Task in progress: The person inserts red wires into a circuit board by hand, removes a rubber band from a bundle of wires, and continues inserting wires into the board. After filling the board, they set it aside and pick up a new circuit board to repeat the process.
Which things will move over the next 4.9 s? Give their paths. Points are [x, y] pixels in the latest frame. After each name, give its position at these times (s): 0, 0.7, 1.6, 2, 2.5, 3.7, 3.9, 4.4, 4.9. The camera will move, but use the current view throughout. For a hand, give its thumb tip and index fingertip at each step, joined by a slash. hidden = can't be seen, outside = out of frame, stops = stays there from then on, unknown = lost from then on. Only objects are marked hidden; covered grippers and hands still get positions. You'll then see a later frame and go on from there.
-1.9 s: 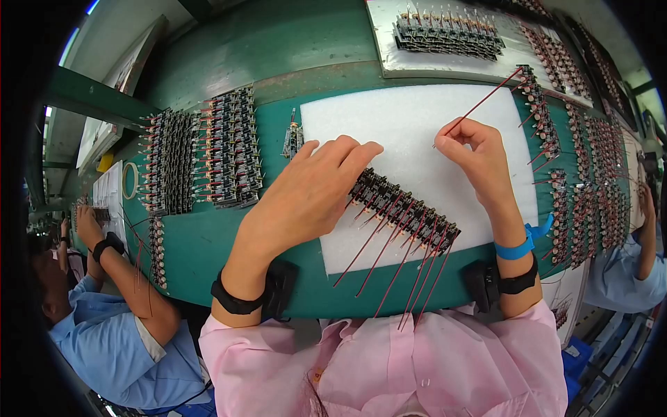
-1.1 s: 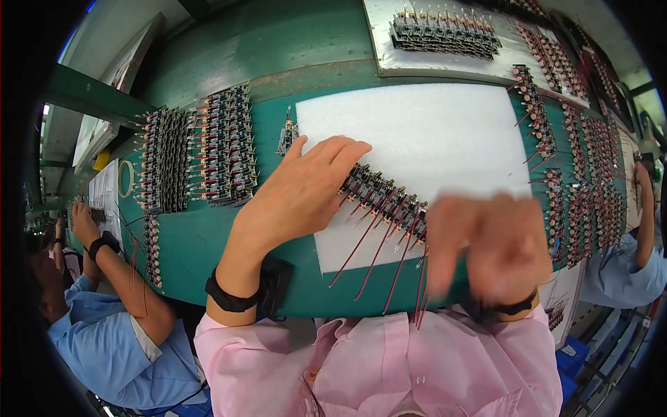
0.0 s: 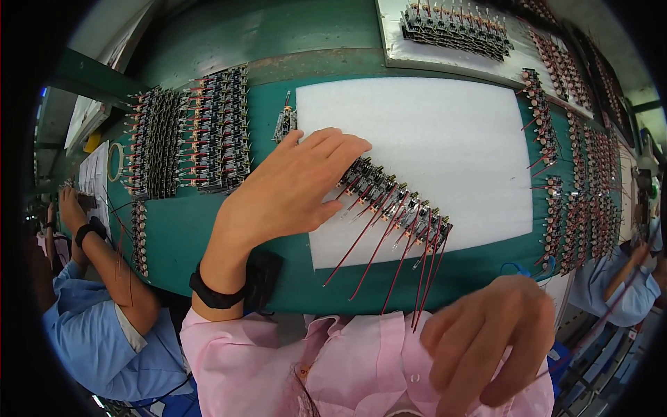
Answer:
single red wire: [599, 328] [412, 93] [423, 98] [440, 106] [433, 104] [420, 105] [421, 104] [425, 108] [415, 104]
left hand: [334, 199]/[368, 148] [337, 184]/[369, 141] [346, 176]/[363, 144] [360, 157]/[359, 148] [359, 154]/[356, 148] unknown
right hand: [505, 396]/[496, 389] [385, 150]/[390, 151] [386, 150]/[391, 151] [380, 151]/[382, 146] [382, 150]/[383, 147] [388, 155]/[392, 154] stops

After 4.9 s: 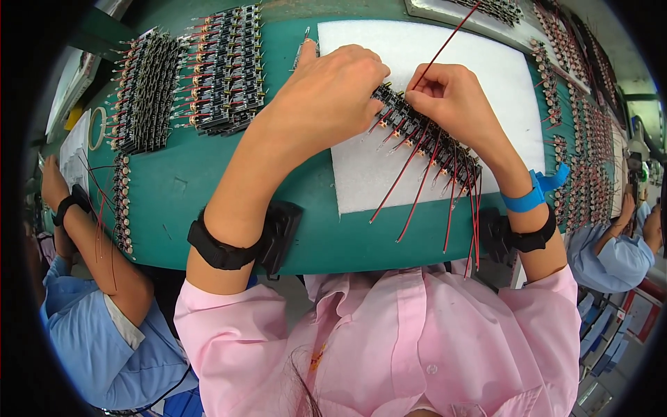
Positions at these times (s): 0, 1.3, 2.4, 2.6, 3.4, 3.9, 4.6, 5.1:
single red wire: [444, 45] [427, 55] [385, 58] [382, 68] [369, 123] [357, 171] stops
left hand: [370, 100]/[380, 69] [373, 74]/[383, 45] [398, 93]/[395, 91] [381, 110]/[393, 100] [336, 111]/[387, 82] [271, 176]/[295, 97] unknown
right hand: [413, 96]/[418, 96] [562, 111]/[547, 105] [475, 182]/[480, 147] [475, 181]/[481, 147] unknown

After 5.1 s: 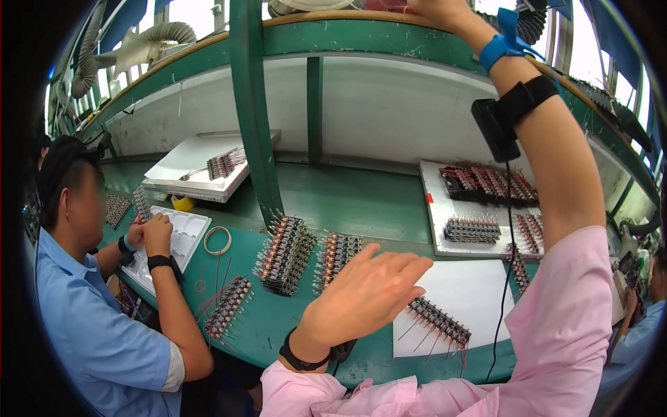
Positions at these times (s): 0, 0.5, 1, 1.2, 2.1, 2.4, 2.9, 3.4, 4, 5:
large bundle of red wires: [388, 4] [528, 67] [448, 408] [436, 408] [430, 342] [427, 331] [424, 331] [386, 363] [408, 344] [379, 345]
tan rubber band: hidden hidden [432, 408] [432, 395] [428, 339] [428, 320] [425, 325] [398, 368] hidden hidden
tan rubber band: hidden hidden [457, 415] outside [439, 365] [432, 349] [432, 346] [425, 379] [416, 360] [389, 362]
left hand: [416, 290]/[422, 265] [459, 277]/[458, 215] [447, 403]/[448, 381] outside/[468, 413] [445, 328]/[437, 308] [412, 329]/[419, 322] [413, 341]/[409, 332] [349, 339]/[344, 342] [359, 345]/[357, 346] [377, 372]/[380, 364]
right hand: outside [630, 132]/[636, 91] outside/[443, 380] outside [423, 393]/[422, 380] [415, 363]/[418, 353] [419, 362]/[417, 354] [412, 394]/[410, 376] [404, 379]/[400, 365] [384, 386]/[371, 360]

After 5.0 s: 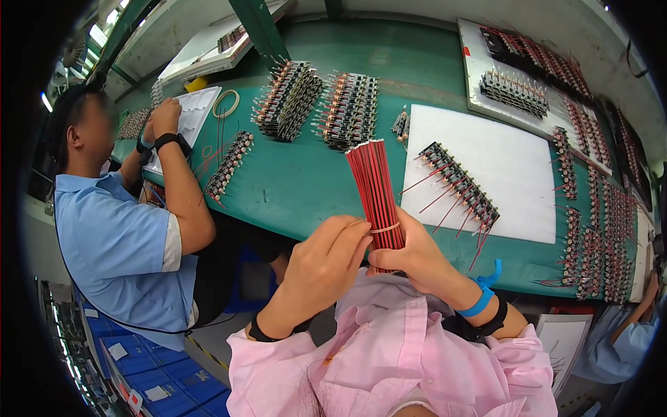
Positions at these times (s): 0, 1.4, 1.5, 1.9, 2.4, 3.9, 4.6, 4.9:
large bundle of red wires: [377, 203] [425, 219] [428, 213] [498, 186] [569, 160] [531, 159] [518, 162] [524, 163]
tan rubber band: [385, 228] [394, 260] [393, 257] [367, 240] [336, 218] hidden hidden hidden
left hand: [365, 239]/[368, 228] [360, 280]/[354, 274] [365, 276]/[356, 271] [350, 265]/[350, 261] [320, 207]/[329, 194] [343, 214]/[348, 206] [342, 220]/[348, 219] [344, 222]/[352, 220]
right hand: [373, 261]/[365, 224] [417, 228]/[408, 214] [425, 221]/[417, 206] [508, 175]/[500, 164] [563, 148]/[558, 140] [531, 155]/[538, 148] [511, 147]/[533, 144] [519, 131]/[525, 130]

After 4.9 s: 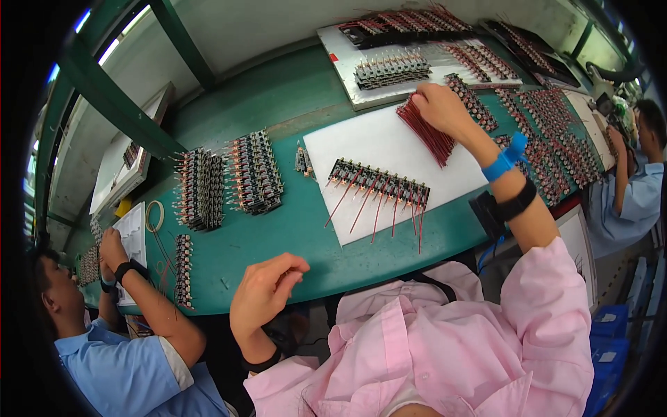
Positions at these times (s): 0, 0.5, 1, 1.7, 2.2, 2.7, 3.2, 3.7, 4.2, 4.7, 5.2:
tan rubber band: hidden [328, 249] [408, 158] hidden hidden hidden hidden hidden hidden hidden hidden
tan rubber band: hidden [328, 249] [408, 158] hidden hidden hidden hidden hidden hidden hidden hidden
small bunch of red wires: hidden hidden hidden hidden hidden hidden hidden [450, 103] [453, 97] [294, 216] [254, 253]
left hand: [293, 277]/[298, 272] [317, 260]/[315, 247] [394, 162]/[392, 141] unknown
right hand: [406, 105]/[412, 99] [327, 283]/[303, 251] [417, 169]/[411, 157] [507, 186]/[504, 173] [505, 168]/[500, 163] [434, 118]/[445, 117] [419, 125]/[421, 123] [445, 93]/[443, 99] [451, 76]/[444, 88] [307, 214]/[296, 223] [477, 218]/[462, 223]

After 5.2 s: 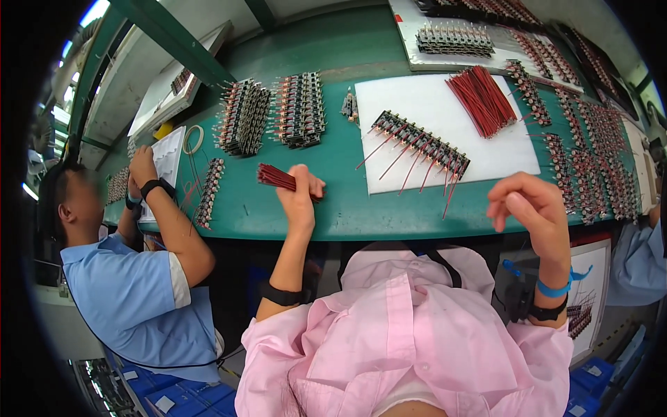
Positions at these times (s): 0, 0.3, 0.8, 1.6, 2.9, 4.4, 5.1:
small bunch of red wires: [283, 179] [277, 177] [355, 120] [362, 135] [366, 149] [315, 203] [322, 210]
single red wire: hidden hidden hidden hidden [420, 104] [421, 77] [418, 83]
left hand: [293, 161]/[301, 183] [287, 165]/[296, 186] [357, 111]/[390, 106] [376, 123]/[406, 113] [400, 162]/[398, 167] [340, 191]/[348, 196] [351, 197]/[357, 202]
right hand: [512, 196]/[495, 197] [504, 184]/[491, 188] [428, 136]/[424, 137] [404, 157]/[413, 159] [409, 152]/[414, 161] [412, 116]/[420, 121] [408, 115]/[414, 119]

